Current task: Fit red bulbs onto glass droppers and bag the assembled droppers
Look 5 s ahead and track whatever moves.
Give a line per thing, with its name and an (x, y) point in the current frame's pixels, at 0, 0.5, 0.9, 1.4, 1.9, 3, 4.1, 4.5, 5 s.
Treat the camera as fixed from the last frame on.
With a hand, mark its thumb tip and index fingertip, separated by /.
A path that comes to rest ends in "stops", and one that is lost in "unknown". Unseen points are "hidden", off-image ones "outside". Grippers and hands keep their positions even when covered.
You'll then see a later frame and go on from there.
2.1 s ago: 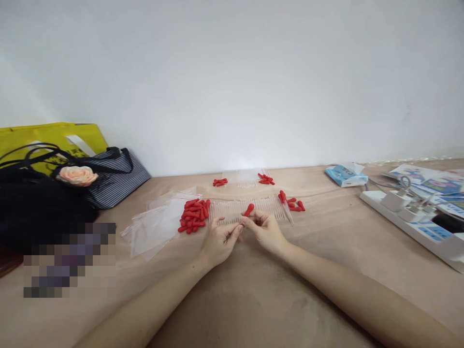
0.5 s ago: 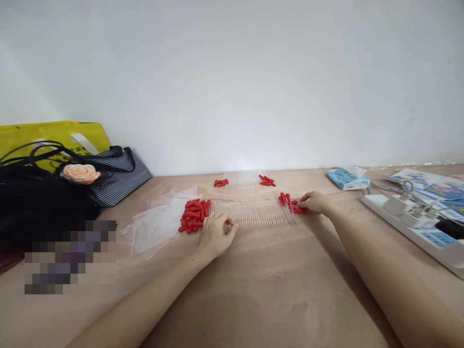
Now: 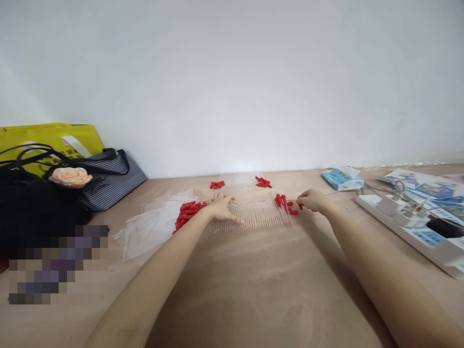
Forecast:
red rubber bulb: (300, 205) (278, 199) (258, 218) (252, 219) (252, 227) (248, 233) (251, 238) (251, 240) (251, 232)
clear glass dropper tube: hidden hidden (235, 217) (236, 227) (237, 233) (236, 233) (237, 237) (237, 238) (237, 234)
left hand: (241, 224)/(235, 201) (239, 229)/(235, 206) (237, 243)/(236, 215) (239, 239)/(232, 237) (232, 234)/(231, 237) (230, 234)/(237, 234) (229, 237)/(238, 239) (231, 239)/(239, 241) (236, 236)/(240, 233)
right hand: (299, 204)/(298, 209) (281, 195)/(279, 195) (256, 212)/(257, 212) (251, 221)/(258, 220) (252, 230)/(247, 231) (246, 236)/(239, 237) (245, 241)/(241, 241) (244, 244)/(242, 245) (245, 239)/(240, 232)

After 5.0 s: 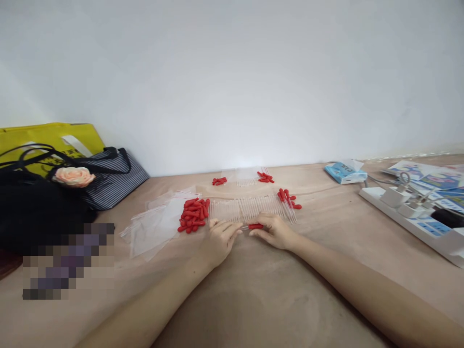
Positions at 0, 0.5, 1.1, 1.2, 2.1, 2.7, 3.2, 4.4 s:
red rubber bulb: (256, 226) (256, 227) (256, 228) (257, 226) (254, 213) (289, 187) (286, 191) hidden
clear glass dropper tube: (241, 228) (241, 229) (241, 230) (242, 229) (242, 224) (295, 203) (294, 207) hidden
left hand: (240, 230)/(244, 227) (238, 231)/(240, 233) (238, 231)/(241, 235) (238, 231)/(241, 234) (239, 227)/(237, 240) (241, 228)/(242, 228) (246, 231)/(248, 231) (282, 205)/(278, 185)
right hand: (249, 234)/(244, 226) (250, 231)/(245, 230) (249, 233)/(244, 230) (250, 233)/(246, 228) (247, 227)/(246, 218) (285, 191)/(289, 189) (286, 192)/(289, 191) (296, 202)/(289, 200)

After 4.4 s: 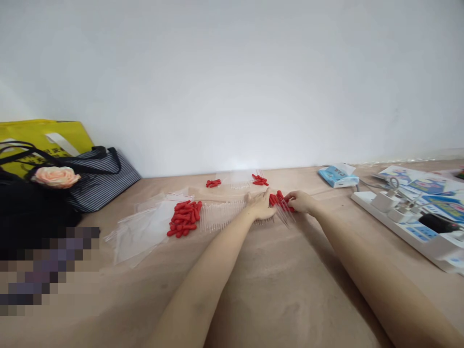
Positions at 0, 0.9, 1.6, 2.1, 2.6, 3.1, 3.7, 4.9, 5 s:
red rubber bulb: (288, 198) (289, 201) (289, 199) (285, 192) (244, 228) (239, 233) stops
clear glass dropper tube: hidden hidden hidden (248, 201) (225, 232) (226, 233) (229, 236) stops
left hand: (276, 209)/(273, 188) (275, 211)/(266, 207) (273, 212)/(266, 208) (242, 209)/(243, 213) (215, 234)/(218, 235) (215, 235)/(224, 231) (214, 238)/(227, 235) (223, 237)/(228, 235) (227, 237)/(229, 235)
right hand: (290, 206)/(283, 204) (293, 209)/(285, 208) (291, 208)/(286, 203) (289, 197)/(282, 195) (244, 232)/(242, 231) (241, 237)/(232, 235) (241, 240)/(237, 242) (239, 239)/(239, 237) (239, 239)/(237, 236)

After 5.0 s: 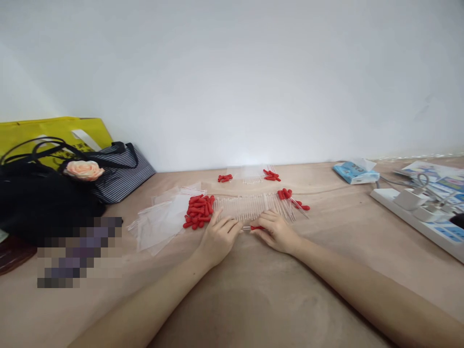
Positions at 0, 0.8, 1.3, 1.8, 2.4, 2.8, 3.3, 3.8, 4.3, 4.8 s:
red rubber bulb: (257, 228) (256, 234) (257, 231) (259, 229) (261, 226) (261, 225) (259, 226) (269, 188) (285, 190) (290, 193)
clear glass dropper tube: (243, 228) (243, 233) (245, 231) (243, 230) (246, 229) (246, 230) (245, 231) (271, 207) (290, 207) (298, 209)
left hand: (241, 229)/(242, 227) (240, 232)/(244, 236) (239, 231)/(244, 235) (239, 232)/(244, 234) (242, 231)/(243, 231) (242, 231)/(242, 234) (241, 231)/(242, 235) (245, 236)/(248, 231) (245, 235)/(246, 237) (244, 236)/(246, 237)
right hand: (253, 232)/(251, 229) (251, 238)/(249, 238) (249, 238)/(246, 233) (252, 234)/(244, 233) (255, 230)/(251, 228) (254, 231)/(251, 229) (255, 231)/(249, 228) (267, 192)/(267, 184) (281, 193)/(282, 188) (299, 203)/(300, 204)

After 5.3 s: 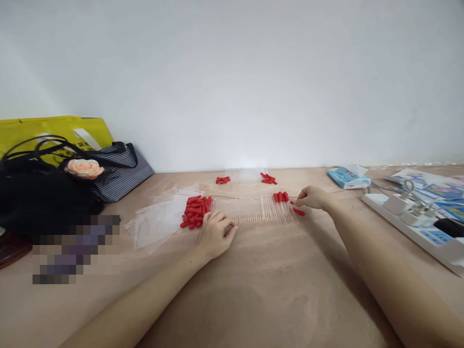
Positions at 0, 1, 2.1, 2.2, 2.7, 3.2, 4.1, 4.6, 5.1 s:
red rubber bulb: (295, 202) (295, 195) (250, 228) (251, 228) (250, 230) (251, 231) (257, 224) (255, 228) (256, 215)
left hand: (235, 226)/(234, 229) (266, 204)/(264, 203) (229, 228)/(237, 225) (229, 228)/(238, 227) (229, 229)/(240, 229) (230, 231)/(242, 230) (240, 229)/(242, 227) (239, 229)/(239, 233) (237, 226)/(239, 228)
right hand: (298, 205)/(299, 206) (293, 199)/(293, 198) (251, 231)/(241, 226) (250, 230)/(242, 227) (250, 234)/(243, 234) (249, 234)/(245, 235) (252, 230)/(249, 223) (251, 232)/(247, 230) (251, 224)/(251, 208)

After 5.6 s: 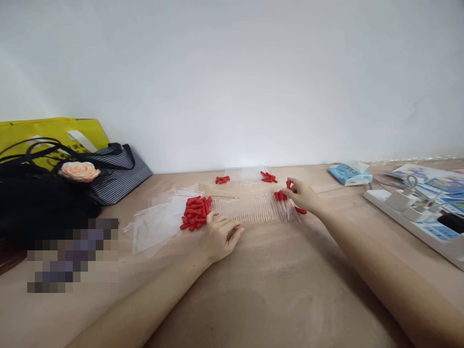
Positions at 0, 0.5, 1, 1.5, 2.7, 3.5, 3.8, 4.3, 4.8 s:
red rubber bulb: (289, 185) (284, 191) (287, 195) stops
red rubber bulb: (300, 210) (300, 210) (300, 210) (301, 209) (261, 206) (253, 227) (253, 228) (252, 231) (253, 232)
clear glass dropper tube: hidden hidden hidden hidden (236, 205) (241, 229) (241, 230) stops
left hand: (241, 229)/(241, 228) (241, 229)/(242, 232) (234, 225)/(230, 230) (240, 213)/(234, 195) (240, 200)/(243, 193) (237, 230)/(245, 227) (238, 231)/(246, 229) stops
right hand: (282, 189)/(282, 180) (281, 194)/(283, 186) (297, 209)/(305, 209) (299, 211)/(306, 214) (259, 208)/(259, 205) (250, 233)/(246, 230) (251, 232)/(246, 234) (250, 235)/(246, 237) (249, 237)/(245, 237)

